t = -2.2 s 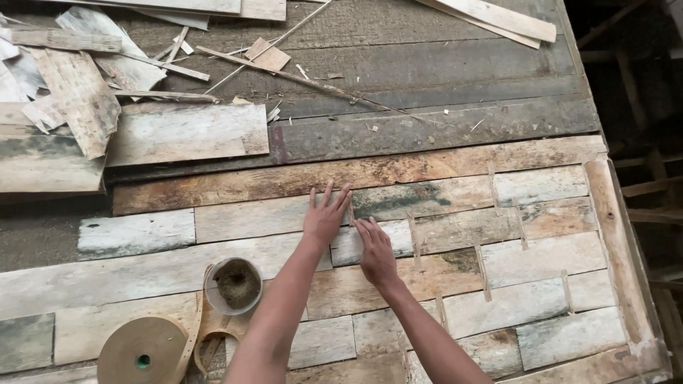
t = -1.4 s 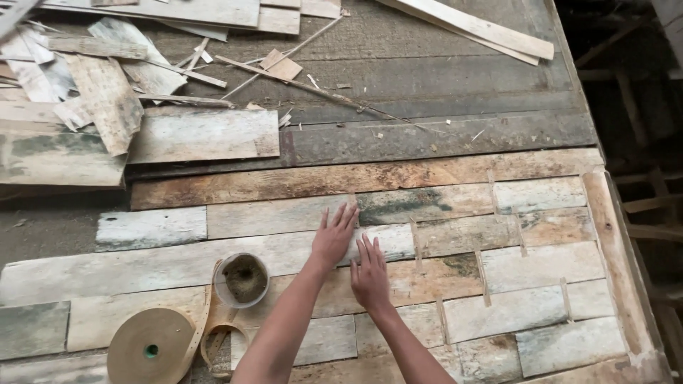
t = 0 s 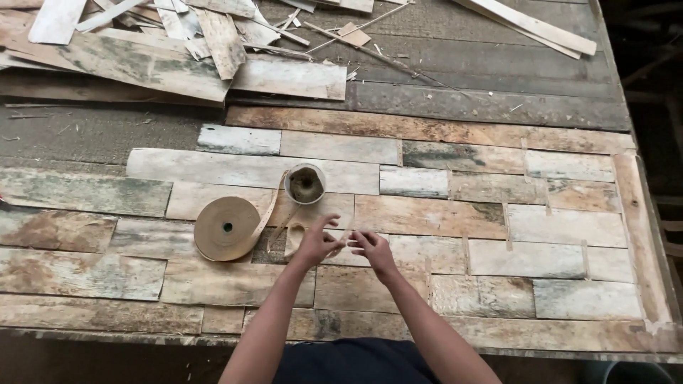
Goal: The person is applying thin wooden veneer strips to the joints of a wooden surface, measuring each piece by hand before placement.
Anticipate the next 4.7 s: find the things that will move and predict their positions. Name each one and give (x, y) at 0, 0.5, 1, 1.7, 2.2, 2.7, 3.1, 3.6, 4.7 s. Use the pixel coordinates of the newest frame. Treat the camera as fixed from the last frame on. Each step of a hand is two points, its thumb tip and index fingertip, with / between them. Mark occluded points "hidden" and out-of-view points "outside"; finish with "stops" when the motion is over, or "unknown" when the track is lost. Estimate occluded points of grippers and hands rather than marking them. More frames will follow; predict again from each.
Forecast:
short torn tape strip: hidden hidden hidden (347, 240) (336, 220) (320, 200) (305, 179) (314, 182) (314, 179)
left hand: (343, 246)/(338, 215) (360, 235)/(349, 206) (359, 238)/(348, 206) (341, 222)/(327, 197) (346, 230)/(333, 192) (324, 206)/(309, 183) (306, 202)/(309, 188) (315, 198)/(314, 181) (318, 201)/(309, 171)
right hand: (354, 232)/(352, 234) (351, 235)/(355, 228) (357, 239)/(356, 234) (351, 242)/(349, 242) (336, 224)/(342, 219) (321, 206)/(323, 201) (314, 185)/(310, 183) (316, 184)/(312, 184) (309, 182)/(318, 182)

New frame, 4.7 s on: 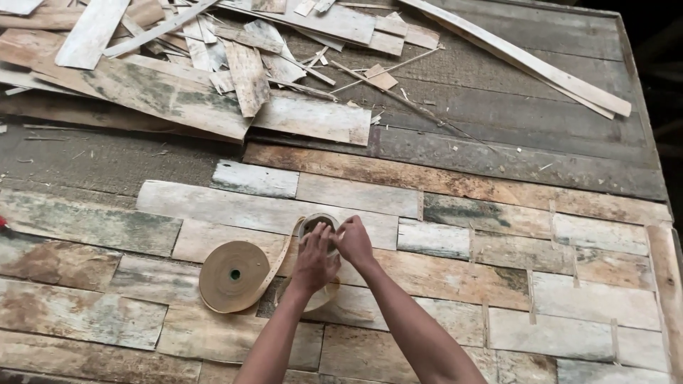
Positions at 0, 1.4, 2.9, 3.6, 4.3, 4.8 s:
short torn tape strip: (334, 234) (423, 218) (422, 213) hidden hidden hidden
left hand: (337, 258)/(331, 228) (406, 226)/(421, 213) (396, 243)/(416, 223) (416, 245)/(423, 234) (345, 304)/(359, 288) outside
right hand: (328, 235)/(337, 236) (425, 224)/(421, 224) (422, 232)/(418, 217) (426, 231)/(422, 210) (410, 295)/(410, 286) (400, 380)/(395, 373)

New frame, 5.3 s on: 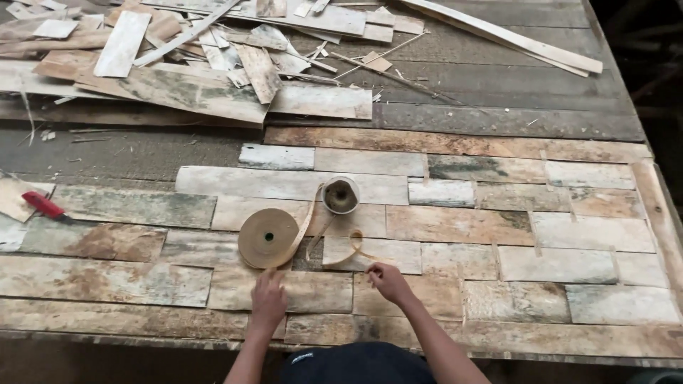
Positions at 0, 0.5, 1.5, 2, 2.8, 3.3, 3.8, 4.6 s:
roll of brown paper tape: (269, 237) (271, 238) (267, 231) (271, 218) (281, 199) stops
left hand: (282, 288)/(284, 273) (262, 237)/(236, 233) (246, 229)/(236, 227) (251, 216)/(245, 211) (263, 283)/(262, 263) (250, 266)/(257, 240) (242, 268)/(259, 239) (228, 266)/(253, 236)
right hand: (370, 271)/(365, 275) (310, 255)/(309, 249) (280, 236)/(288, 239) (285, 227)/(290, 236) (300, 284)/(299, 262) (303, 280)/(302, 265) (299, 256)/(303, 244) (312, 242)/(311, 239)

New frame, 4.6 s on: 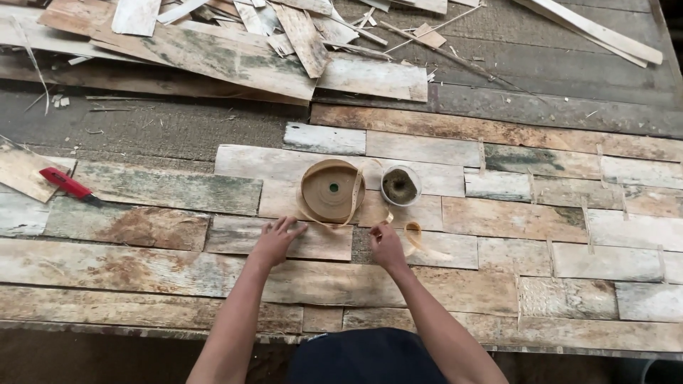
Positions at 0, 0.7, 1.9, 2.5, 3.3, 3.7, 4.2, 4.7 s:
gray and pink veneer piece: (280, 239) (308, 243) stops
rust-stained green veneer piece: (127, 225) (127, 225) (127, 225) (127, 225) (132, 223) (155, 226) stops
left hand: (280, 261)/(306, 229) (306, 264)/(325, 237) (305, 263)/(326, 237) (219, 228)/(214, 218) (215, 230)/(206, 222) (237, 231)/(226, 225) (289, 222)/(294, 216) (389, 252)/(390, 247)
right hand: (371, 238)/(369, 234) (395, 238)/(391, 236) (378, 257)/(385, 231) (382, 241)/(387, 224) (378, 237)/(384, 223) (381, 237)/(386, 223) (389, 236)/(396, 226) (394, 262)/(396, 254)

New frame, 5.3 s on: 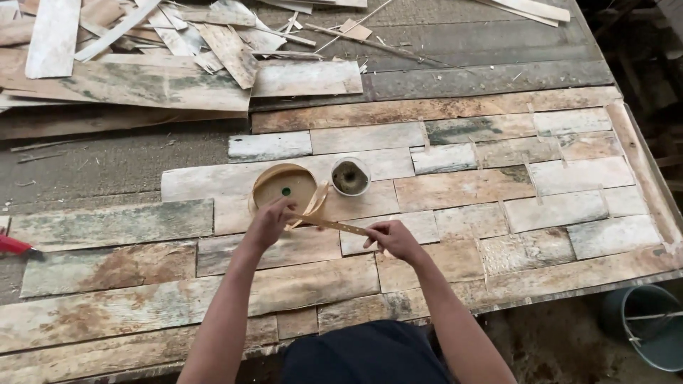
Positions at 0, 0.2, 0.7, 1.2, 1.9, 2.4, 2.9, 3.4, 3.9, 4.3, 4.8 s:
longer torn tape strip: hidden hidden hidden hidden hidden hidden hidden (364, 212) (363, 203) (332, 165) (346, 182)
left hand: (294, 215)/(299, 206) (260, 207)/(265, 198) (245, 225)/(233, 204) (345, 238)/(352, 224) (336, 235)/(342, 222) (347, 237)/(349, 232) (342, 239)/(345, 237) (317, 239)/(319, 223) (303, 246)/(310, 224) (302, 246)/(302, 231) (346, 207)/(353, 185)
right hand: (366, 232)/(362, 234) (375, 229)/(375, 230) (378, 236)/(375, 232) (361, 238)/(359, 233) (383, 231)/(382, 225) (351, 237)/(351, 230) (346, 241)/(347, 237) (361, 213)/(372, 196) (366, 198)/(370, 196) (357, 167)/(358, 165) (359, 182)/(359, 183)

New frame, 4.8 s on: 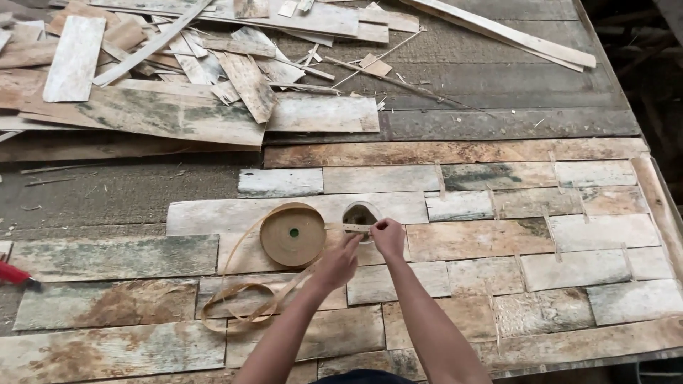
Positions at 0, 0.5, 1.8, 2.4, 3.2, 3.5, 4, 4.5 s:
longer torn tape strip: (356, 227) (353, 217) (356, 214) (376, 233) (445, 269) (458, 284) (455, 280) (456, 277)
left hand: (355, 259)/(364, 236) (371, 255)/(371, 222) (360, 249)/(365, 217) (355, 248)/(362, 217) (423, 255)/(427, 261) (447, 262)/(439, 253) (446, 257)/(445, 254) (446, 252)/(444, 250)
right hand: (370, 229)/(370, 229) (371, 223)/(367, 226) (367, 229)/(371, 237) (384, 240)/(385, 242) (462, 283)/(462, 286) (472, 309)/(470, 312) (462, 307)/(462, 311) (466, 302)/(461, 303)

